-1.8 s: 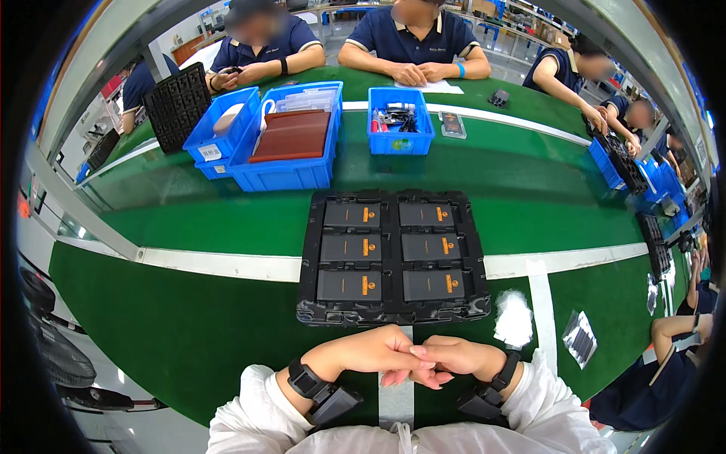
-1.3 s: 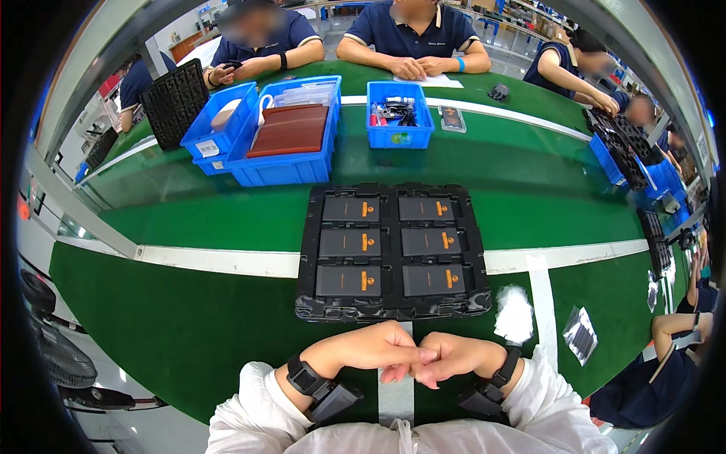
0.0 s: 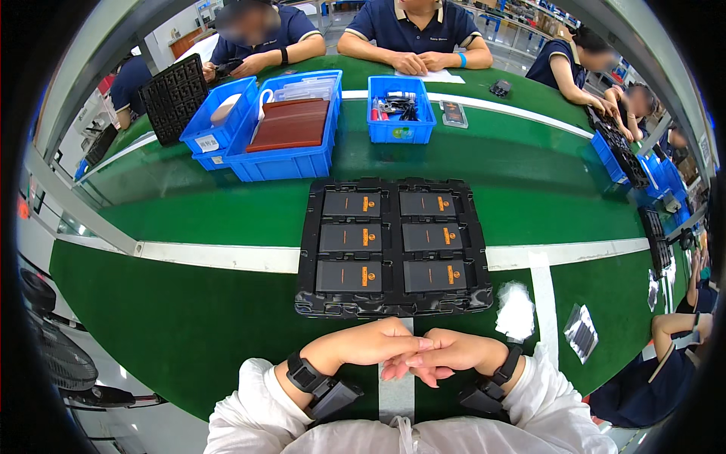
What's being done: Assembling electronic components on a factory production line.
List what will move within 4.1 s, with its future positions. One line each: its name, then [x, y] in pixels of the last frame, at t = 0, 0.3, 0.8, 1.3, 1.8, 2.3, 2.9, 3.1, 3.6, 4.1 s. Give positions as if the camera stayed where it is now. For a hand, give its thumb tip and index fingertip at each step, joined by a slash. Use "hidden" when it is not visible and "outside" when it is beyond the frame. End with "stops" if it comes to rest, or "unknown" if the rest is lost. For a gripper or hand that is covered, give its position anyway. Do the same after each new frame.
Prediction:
left hand: [429, 340]/[406, 373] [430, 341]/[406, 374] [426, 330]/[409, 372] [430, 364]/[427, 377] [430, 367]/[419, 378] [419, 368]/[397, 375] [416, 366]/[397, 374] [417, 366]/[395, 373] [425, 355]/[402, 374] [430, 359]/[408, 377]
right hand: [410, 358]/[431, 385] [408, 358]/[428, 384] [413, 346]/[428, 382] [412, 342]/[429, 384] [412, 348]/[428, 384] [415, 372]/[431, 389] [414, 373]/[427, 390] [413, 371]/[426, 389] [416, 370]/[428, 389] [416, 358]/[425, 386]

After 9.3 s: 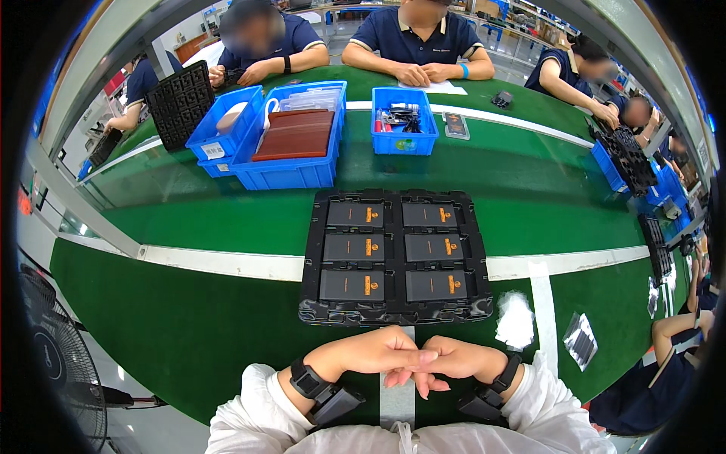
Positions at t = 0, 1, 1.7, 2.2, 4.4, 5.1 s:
right hand: [414, 363]/[422, 393] [417, 353]/[425, 394] [408, 379]/[403, 389] [408, 378]/[405, 390] [409, 378]/[394, 384] [408, 378]/[401, 388]

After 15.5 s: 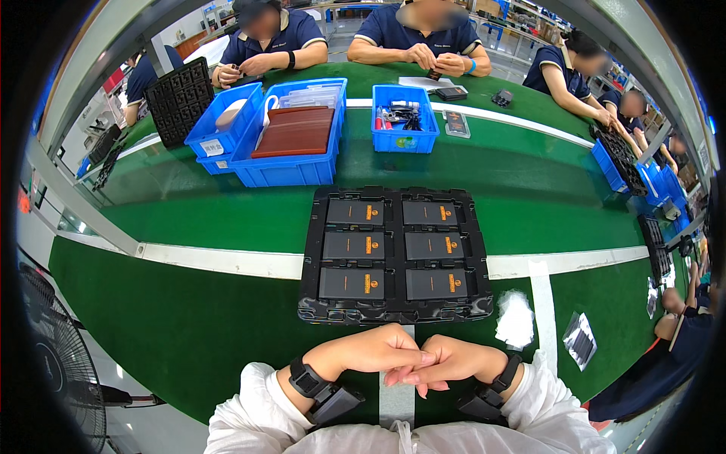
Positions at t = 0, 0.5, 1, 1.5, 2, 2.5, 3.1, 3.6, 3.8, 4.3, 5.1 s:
right hand: [408, 376]/[402, 388] [409, 377]/[395, 383] [407, 376]/[400, 386] [408, 377]/[393, 382] [408, 375]/[412, 391] [408, 376]/[400, 387] [407, 376]/[406, 389] [406, 375]/[419, 391] [407, 375]/[416, 391] [408, 375]/[403, 388] [406, 375]/[407, 390]

